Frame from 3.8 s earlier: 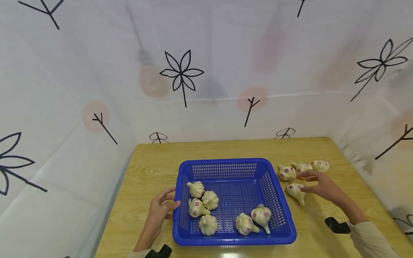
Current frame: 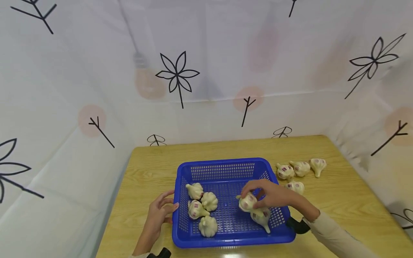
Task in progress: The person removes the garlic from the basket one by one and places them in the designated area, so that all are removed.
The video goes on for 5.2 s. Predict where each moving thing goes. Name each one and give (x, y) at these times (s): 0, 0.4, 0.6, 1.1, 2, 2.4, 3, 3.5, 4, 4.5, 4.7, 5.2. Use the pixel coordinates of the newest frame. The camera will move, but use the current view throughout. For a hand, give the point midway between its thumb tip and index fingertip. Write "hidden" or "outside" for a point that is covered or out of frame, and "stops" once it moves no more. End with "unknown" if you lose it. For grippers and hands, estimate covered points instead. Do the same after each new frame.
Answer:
white garlic bulb: (248, 202) (265, 190) (275, 184) (297, 180) (316, 181) (316, 185) stops
right hand: (253, 204) (271, 188) (282, 183) (303, 178) (321, 178) (323, 182) (322, 185) (326, 185) (310, 175) (282, 180) (274, 187) (263, 203)

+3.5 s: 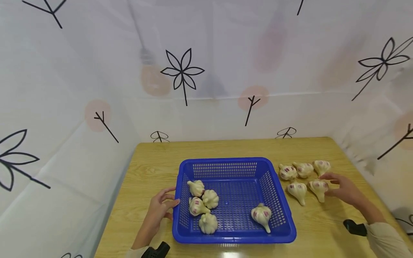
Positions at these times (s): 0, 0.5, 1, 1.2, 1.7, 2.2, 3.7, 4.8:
white garlic bulb: (261, 215) (261, 215) (261, 215) (261, 215) (261, 215) (261, 215) (254, 205) (282, 188)
right hand: (329, 187) (313, 177) (283, 181) (275, 187) (263, 203) (263, 214) (256, 207) (287, 187)

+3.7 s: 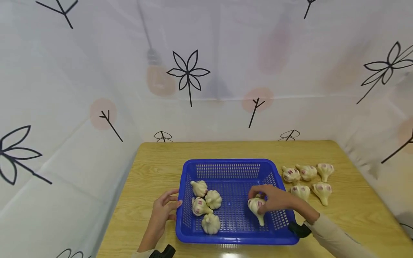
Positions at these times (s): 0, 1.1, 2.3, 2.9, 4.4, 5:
white garlic bulb: (257, 206) (286, 190) (321, 186) (334, 182) (337, 188) (337, 189)
right hand: (260, 208) (291, 188) (327, 183) (338, 178) (341, 187) (343, 181)

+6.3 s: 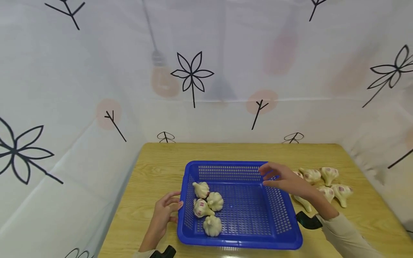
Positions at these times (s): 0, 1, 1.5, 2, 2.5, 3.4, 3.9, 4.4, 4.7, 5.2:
white garlic bulb: (215, 201) (215, 201) (215, 201) (218, 201) (227, 195) (252, 190) (265, 190) (283, 191) (293, 193) (302, 200)
right hand: (267, 178) (226, 196) (217, 202) (221, 203) (230, 199) (255, 193) (269, 191) (289, 191) (299, 195) (308, 202)

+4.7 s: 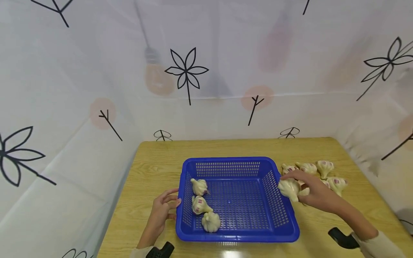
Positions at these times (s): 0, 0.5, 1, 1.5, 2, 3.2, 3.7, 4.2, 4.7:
white garlic bulb: (290, 188) (299, 194) (307, 198) (311, 210) (307, 213) (313, 212) stops
right hand: (296, 189) (305, 196) (314, 202) (318, 212) (314, 213) (317, 210) (309, 198) (279, 184) (251, 181)

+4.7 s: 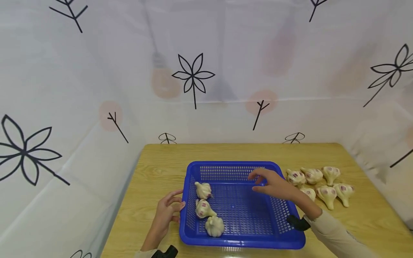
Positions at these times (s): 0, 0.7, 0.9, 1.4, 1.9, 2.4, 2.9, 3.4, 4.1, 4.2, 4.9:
white garlic bulb: (203, 190) (203, 190) (203, 190) (203, 190) (203, 190) (202, 188) (202, 186) (209, 182) (234, 178) (238, 178) (268, 182)
right hand: (256, 185) (227, 182) (221, 184) (210, 187) (208, 188) (207, 189) (206, 187) (212, 183) (238, 179) (243, 179) (272, 183)

